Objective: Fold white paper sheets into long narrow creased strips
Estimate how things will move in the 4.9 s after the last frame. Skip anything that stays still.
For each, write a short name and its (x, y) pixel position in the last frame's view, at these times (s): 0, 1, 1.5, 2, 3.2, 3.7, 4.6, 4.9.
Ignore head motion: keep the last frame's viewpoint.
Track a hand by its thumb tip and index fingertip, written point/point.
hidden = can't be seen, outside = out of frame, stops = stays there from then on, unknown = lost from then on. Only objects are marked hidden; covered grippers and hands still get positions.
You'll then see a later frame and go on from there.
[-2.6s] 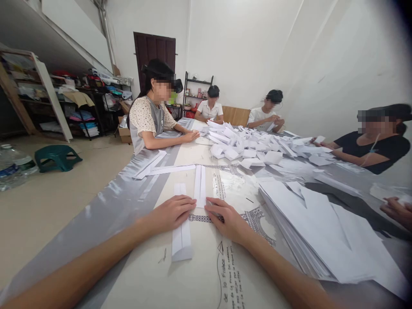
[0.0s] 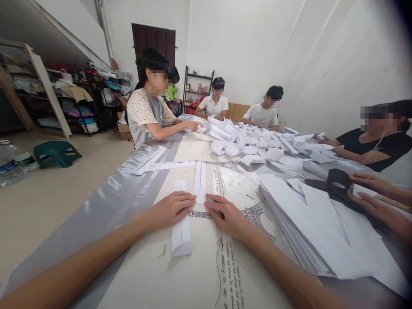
folded white paper strip: (200, 182) (201, 181) (201, 182) (200, 181) (200, 181) (200, 181) (204, 183) (207, 189)
left hand: (191, 208)/(200, 206) (191, 209)/(201, 206) (191, 209)/(201, 206) (191, 209)/(201, 206) (190, 209)/(200, 206) (191, 209)/(201, 206) (191, 211)/(203, 207) (191, 216)/(205, 214)

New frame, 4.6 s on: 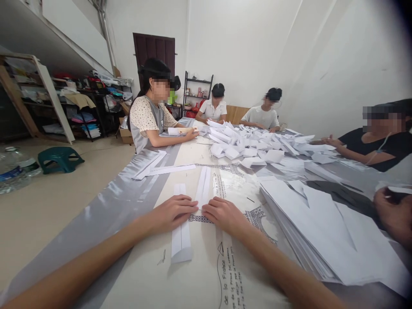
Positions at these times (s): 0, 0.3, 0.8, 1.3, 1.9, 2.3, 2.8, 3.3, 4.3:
folded white paper strip: (204, 186) (207, 192) (206, 191) (196, 186) (212, 172) (212, 174) (187, 160) (168, 171) (168, 171)
folded white paper strip with curled end: (181, 223) (182, 227) (182, 227) (183, 239) stops
left hand: (191, 215)/(202, 211) (191, 221)/(205, 218) (189, 211)/(197, 210) (197, 211)/(193, 234) (197, 217)/(191, 232) (195, 213)/(187, 228) (180, 194)/(176, 205) (170, 184)/(169, 201) (180, 201)/(169, 212)
right hand: (204, 212)/(206, 217) (210, 219)/(214, 228) (212, 215)/(208, 220) (204, 221)/(198, 219) (203, 219)/(211, 232) (204, 216)/(211, 231) (205, 222)/(211, 237) (205, 222)/(214, 238) (267, 199)/(265, 194)

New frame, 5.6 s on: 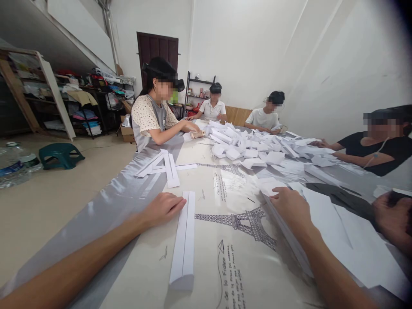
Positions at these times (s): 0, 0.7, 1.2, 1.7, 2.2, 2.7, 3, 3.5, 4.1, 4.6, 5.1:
white paper sheet: hidden (281, 197) (237, 199) (212, 212) (190, 184) (200, 209) (197, 207) (197, 207) (204, 207) (200, 197) (198, 195)
left hand: (184, 201)/(173, 210) (184, 202)/(173, 211) (191, 209)/(193, 208) (201, 214)/(197, 208) (176, 177)/(172, 181) (184, 186)/(183, 192) (182, 188)/(182, 195) (182, 188)/(182, 191) (175, 184)/(171, 191) (175, 182)/(171, 189) (178, 186)/(177, 188)

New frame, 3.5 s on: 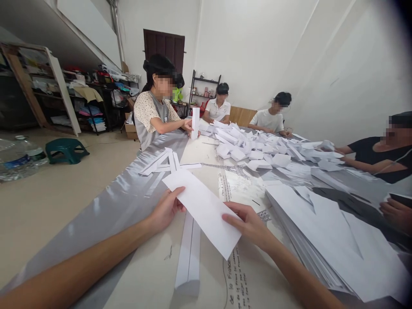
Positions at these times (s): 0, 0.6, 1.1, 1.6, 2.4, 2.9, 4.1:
white paper sheet: (202, 208) (209, 208) (205, 197) (203, 196) (197, 204) (196, 199) (194, 200)
left hand: (187, 187)/(187, 190) (181, 183)/(177, 190) (181, 181)/(176, 189) (183, 185)/(182, 187) (180, 182)/(180, 187) (165, 171)/(188, 180) (183, 184)/(182, 184)
right hand: (224, 215)/(215, 206) (233, 210)/(224, 206) (230, 207)/(223, 205) (229, 206)/(224, 210) (228, 249)/(211, 214) (224, 217)/(211, 210) (217, 225)/(210, 223)

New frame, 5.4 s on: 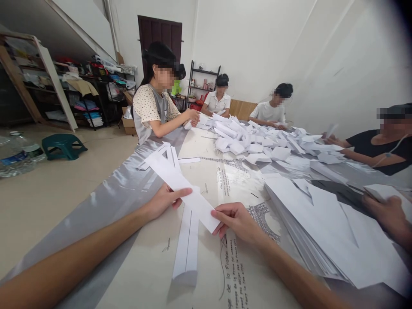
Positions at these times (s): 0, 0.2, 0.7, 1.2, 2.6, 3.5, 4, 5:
white paper sheet: (183, 190) (185, 189) (182, 188) (180, 189) (184, 195) (188, 199) (190, 203) (189, 199)
left hand: (192, 190)/(180, 201) (188, 184)/(177, 196) (191, 189)/(183, 196) (189, 184)/(190, 189) (180, 176)/(181, 180) (178, 175)/(180, 179) (177, 174)/(178, 177) (176, 171)/(179, 176)
right hand: (212, 212)/(205, 218) (212, 211)/(206, 218) (210, 212)/(205, 223) (209, 214)/(206, 229) (210, 213)/(210, 226) (215, 214)/(222, 229) (216, 217)/(226, 231) (216, 210)/(224, 226)

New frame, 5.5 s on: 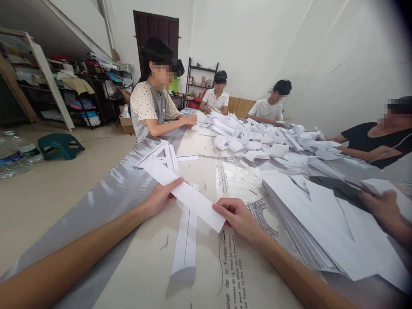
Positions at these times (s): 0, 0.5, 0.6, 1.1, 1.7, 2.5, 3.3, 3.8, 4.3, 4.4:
white paper sheet: (185, 192) (184, 192) (184, 193) (184, 193) (184, 193) (184, 192) (185, 199) (194, 202) (201, 216) (204, 216)
left hand: (185, 179)/(187, 187) (185, 178)/(187, 186) (185, 178)/(187, 186) (183, 177)/(186, 185) (183, 177)/(186, 185) (180, 174)/(183, 181) (192, 191)/(180, 204) (175, 169)/(180, 176) (182, 174)/(189, 182) (178, 171)/(187, 179)
right hand: (213, 205)/(218, 221) (211, 209)/(212, 218) (211, 208)/(213, 218) (212, 208)/(215, 218) (211, 208)/(215, 219) (212, 207)/(215, 218) (208, 212)/(209, 222) (213, 209)/(223, 221) (210, 215)/(213, 226) (211, 213)/(215, 224)

